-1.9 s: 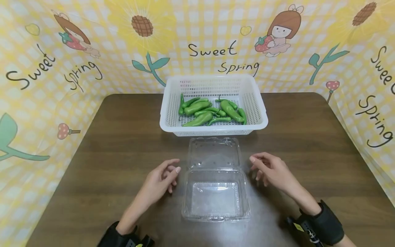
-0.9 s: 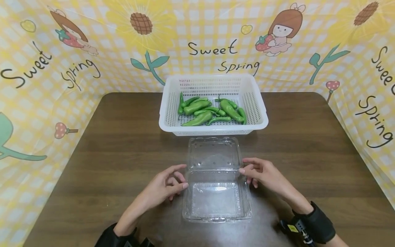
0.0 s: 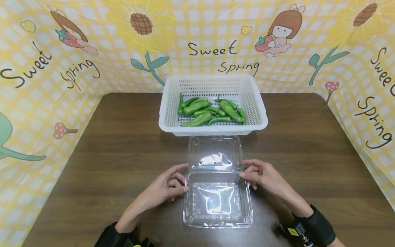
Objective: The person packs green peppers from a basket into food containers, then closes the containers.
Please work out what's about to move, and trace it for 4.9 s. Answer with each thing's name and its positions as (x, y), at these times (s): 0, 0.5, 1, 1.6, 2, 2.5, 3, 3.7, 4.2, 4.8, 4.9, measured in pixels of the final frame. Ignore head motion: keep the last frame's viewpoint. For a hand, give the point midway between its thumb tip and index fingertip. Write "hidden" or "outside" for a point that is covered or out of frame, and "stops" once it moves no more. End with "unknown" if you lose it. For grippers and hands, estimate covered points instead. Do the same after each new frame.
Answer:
clear plastic clamshell container: (217, 183) (217, 184) (218, 186) (217, 187) (217, 189) (217, 187) (216, 184) (209, 180) (201, 178) (190, 172) (189, 171)
left hand: (183, 176) (183, 178) (183, 181) (182, 182) (183, 181) (185, 178) (186, 176) (180, 173) (174, 173) (164, 168) (163, 168)
right hand: (234, 168) (235, 169) (236, 172) (235, 175) (235, 176) (235, 175) (234, 172) (227, 167) (218, 165) (208, 159) (206, 158)

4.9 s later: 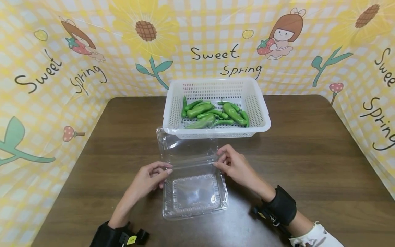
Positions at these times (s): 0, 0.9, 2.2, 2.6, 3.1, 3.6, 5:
clear plastic clamshell container: (192, 173) (182, 167) (179, 164) stops
left hand: (167, 169) (157, 164) (155, 162) stops
right hand: (209, 160) (200, 154) (205, 147) (215, 139) (222, 110) (215, 98) (210, 101)

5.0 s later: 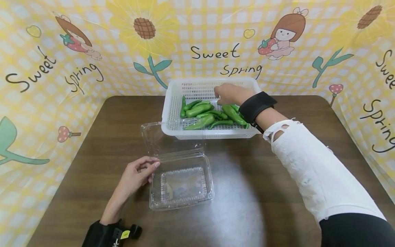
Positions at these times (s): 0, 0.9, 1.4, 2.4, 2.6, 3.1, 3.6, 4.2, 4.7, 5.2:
right hand: (210, 101) (211, 110) (209, 112) (208, 113) (207, 113) (206, 112) (207, 115) (207, 116) (208, 116) (210, 114)

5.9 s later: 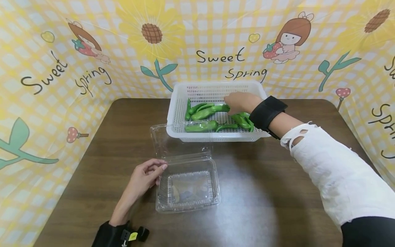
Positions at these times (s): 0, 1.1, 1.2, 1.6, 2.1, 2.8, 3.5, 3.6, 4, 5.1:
pair of slender green peppers: (226, 108) (232, 114) (233, 114) (237, 117) (237, 127) (224, 146) (201, 165) (197, 169) (190, 179) (186, 195)
right hand: (222, 111) (231, 116) (232, 117) (235, 120) (236, 129) (223, 148) (202, 166) (199, 168) (190, 179) (187, 191)

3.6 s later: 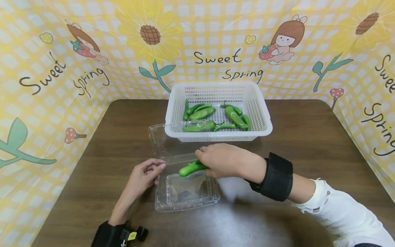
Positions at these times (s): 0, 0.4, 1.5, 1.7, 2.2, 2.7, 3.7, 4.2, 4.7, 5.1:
pair of slender green peppers: (196, 167) (188, 178) (184, 194) (184, 194) (185, 195) (185, 195) (185, 197) stops
right hand: (197, 167) (189, 178) (186, 190) (187, 192) (187, 193) (187, 193) (185, 194) (185, 195) (183, 194) (180, 194)

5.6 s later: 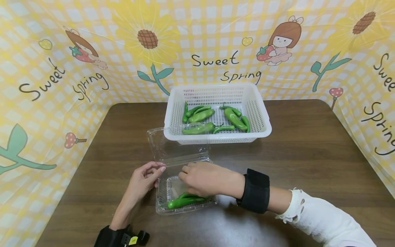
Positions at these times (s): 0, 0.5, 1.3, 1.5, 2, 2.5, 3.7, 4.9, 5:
right hand: (179, 185) (191, 171) (213, 137) (215, 130) (213, 119) (216, 125) (220, 131) stops

